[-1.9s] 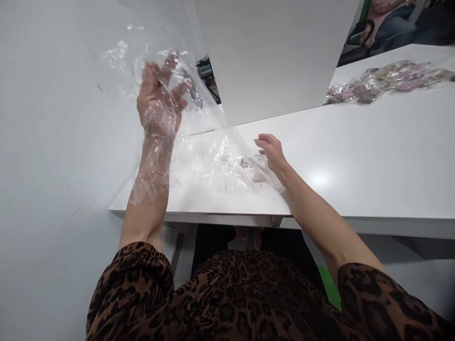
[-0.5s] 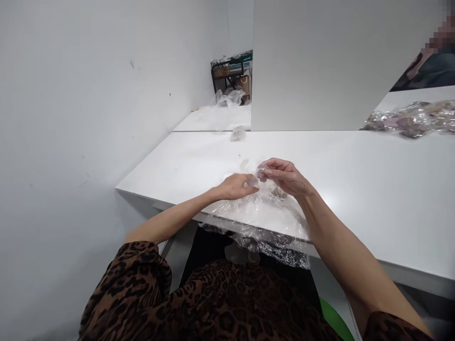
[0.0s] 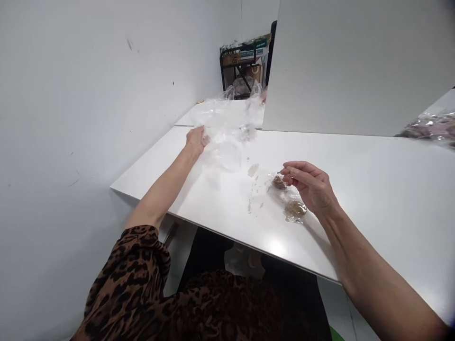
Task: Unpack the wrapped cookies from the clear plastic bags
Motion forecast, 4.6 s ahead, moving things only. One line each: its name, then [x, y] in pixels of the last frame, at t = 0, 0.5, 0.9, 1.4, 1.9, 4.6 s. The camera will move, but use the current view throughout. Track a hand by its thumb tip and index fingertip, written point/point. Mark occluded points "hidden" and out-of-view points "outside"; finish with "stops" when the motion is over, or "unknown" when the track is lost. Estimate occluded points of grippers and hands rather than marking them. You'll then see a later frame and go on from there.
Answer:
clear plastic bag: [224, 133] [216, 111] stops
clear plastic bag: [247, 133] [247, 133] [249, 128] [274, 156] [297, 176] [268, 228]
left hand: [205, 127]/[204, 124] [228, 128]/[221, 123] [254, 138]/[252, 129] [260, 147]/[260, 152] [274, 168]/[274, 166] [267, 169]/[256, 152]
right hand: [289, 169]/[286, 167] [286, 172]/[280, 171] [284, 171]/[279, 171] [290, 165]/[297, 152] [313, 151]/[310, 163] [271, 168]/[284, 173]

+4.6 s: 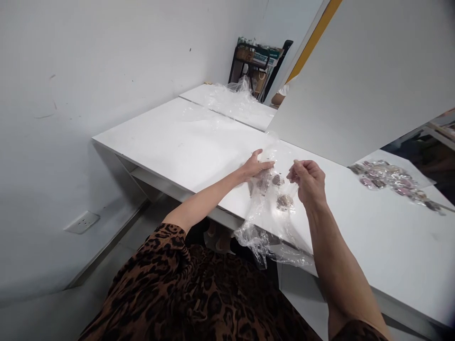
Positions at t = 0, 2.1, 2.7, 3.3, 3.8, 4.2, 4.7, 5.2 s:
clear plastic bag: [272, 208] [324, 144] [269, 162] [239, 137] [213, 98] stops
wrapped dark brown cookie: [277, 179] [277, 179] [277, 179] [277, 179] [277, 179] [282, 177] [293, 172] [260, 161]
wrapped tan cookie: hidden hidden hidden [268, 172] [268, 172] [267, 170] [264, 160] [261, 157]
left hand: [278, 163]/[265, 148] [301, 162]/[292, 127] [289, 158]/[279, 139] [246, 122]/[243, 127] [245, 102]/[236, 94] [275, 178]/[269, 170] [274, 160]/[267, 156] [271, 151]/[262, 149]
right hand: [289, 161]/[292, 169] [357, 79]/[363, 93] [284, 177]/[288, 180] [310, 171]/[310, 167] [306, 177]/[308, 176] [276, 178]/[282, 174] [287, 169]/[301, 175] [279, 184]/[284, 181]

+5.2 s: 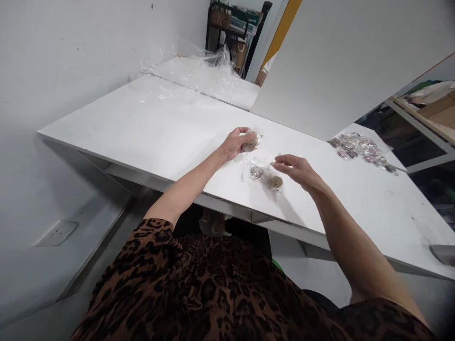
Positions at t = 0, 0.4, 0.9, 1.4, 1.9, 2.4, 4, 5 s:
wrapped dark brown cookie: [249, 144] [245, 143] [244, 144] [243, 143] [250, 144] [260, 151] hidden hidden
wrapped golden cookie: [274, 182] [276, 180] [257, 170] [257, 165] [306, 179] hidden hidden hidden
wrapped tan cookie: [250, 139] [246, 140] [245, 141] [244, 140] [250, 141] [260, 149] hidden hidden
wrapped white cookie: [256, 171] [256, 171] [253, 174] [254, 170] [303, 183] hidden hidden hidden
left hand: [259, 132]/[249, 131] [253, 134]/[245, 128] [252, 136]/[244, 129] [251, 135]/[243, 128] [257, 137]/[249, 130] [265, 145]/[260, 140] [279, 157]/[279, 151] [267, 135]/[270, 129]
right hand: [269, 165]/[273, 161] [266, 186]/[279, 180] [249, 166]/[262, 171] [251, 164]/[259, 156] [303, 172]/[309, 177] [341, 142]/[346, 147] [312, 160]/[317, 159] [255, 104]/[257, 109]

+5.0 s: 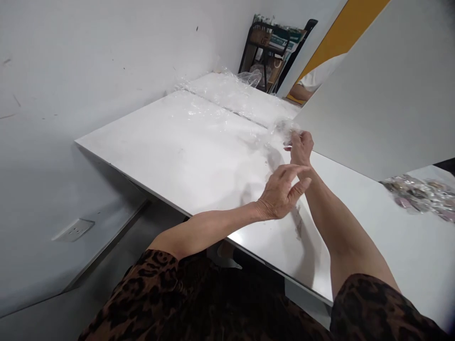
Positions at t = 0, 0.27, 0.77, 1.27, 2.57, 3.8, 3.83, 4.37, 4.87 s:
clear plastic bag: [286, 132] [308, 165] [314, 156] [283, 173] [295, 192] [309, 184] [308, 184] [298, 189] [320, 195]
left hand: [310, 181]/[313, 170] [292, 165]/[274, 148] [289, 165]/[276, 161] [296, 174]/[278, 168] [298, 180]/[304, 179] [304, 171]/[288, 173] [303, 172]/[288, 174] [288, 174]/[287, 174] [297, 175]/[299, 181]
right hand: [292, 129]/[293, 135] [315, 167]/[320, 175] [316, 188]/[321, 192] [305, 199]/[310, 176] [318, 200]/[317, 186] [306, 210]/[304, 210] [305, 211]/[303, 211] [335, 193]/[313, 192] [346, 196]/[331, 195]

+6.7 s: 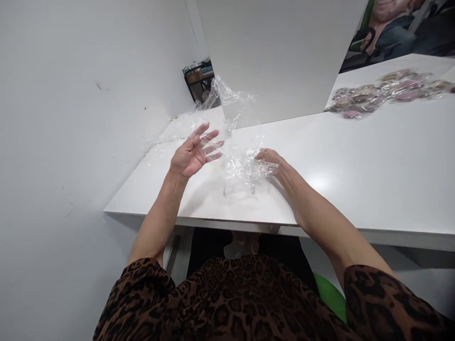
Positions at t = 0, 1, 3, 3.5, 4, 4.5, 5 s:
clear plastic bag: [242, 142] [233, 173] [237, 168] [231, 169] [165, 100] [163, 129] hidden
clear plastic bag: hidden [222, 133] [222, 133] [222, 133] [222, 133] [223, 135] [190, 135]
wrapped dark cookie: hidden hidden hidden hidden hidden [228, 133] [196, 144]
left hand: [200, 135]/[204, 123] [194, 180]/[196, 172] [208, 148]/[221, 138] [211, 178]/[211, 187] [147, 107]/[159, 105] [222, 141]/[222, 138] [173, 103]/[171, 113]
right hand: [252, 158]/[258, 151] [275, 157]/[278, 145] [218, 189]/[210, 149] [223, 179]/[222, 165] [243, 162]/[246, 155] [244, 162]/[247, 157] [242, 162]/[245, 160]

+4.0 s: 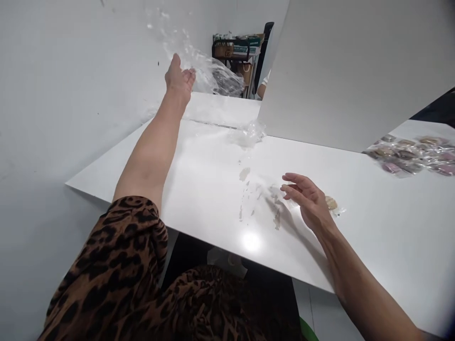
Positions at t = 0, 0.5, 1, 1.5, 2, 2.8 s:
clear plastic bag: [199, 62] [180, 101] hidden hidden hidden hidden
clear plastic bag: [250, 134] [250, 137] [214, 122] [231, 133] [220, 195] [253, 184]
wrapped dark cookie: hidden [256, 136] [216, 136] [244, 154] [242, 191] [247, 170]
left hand: [171, 61]/[186, 66] [245, 143]/[245, 139] [208, 70]/[201, 84] [235, 88]/[227, 99] [171, 166]/[145, 142] [254, 179]/[241, 161]
right hand: [284, 188]/[285, 178] [283, 188]/[282, 179] [285, 189]/[281, 184] [280, 190]/[274, 185] [249, 200]/[247, 194] [264, 189]/[261, 183]

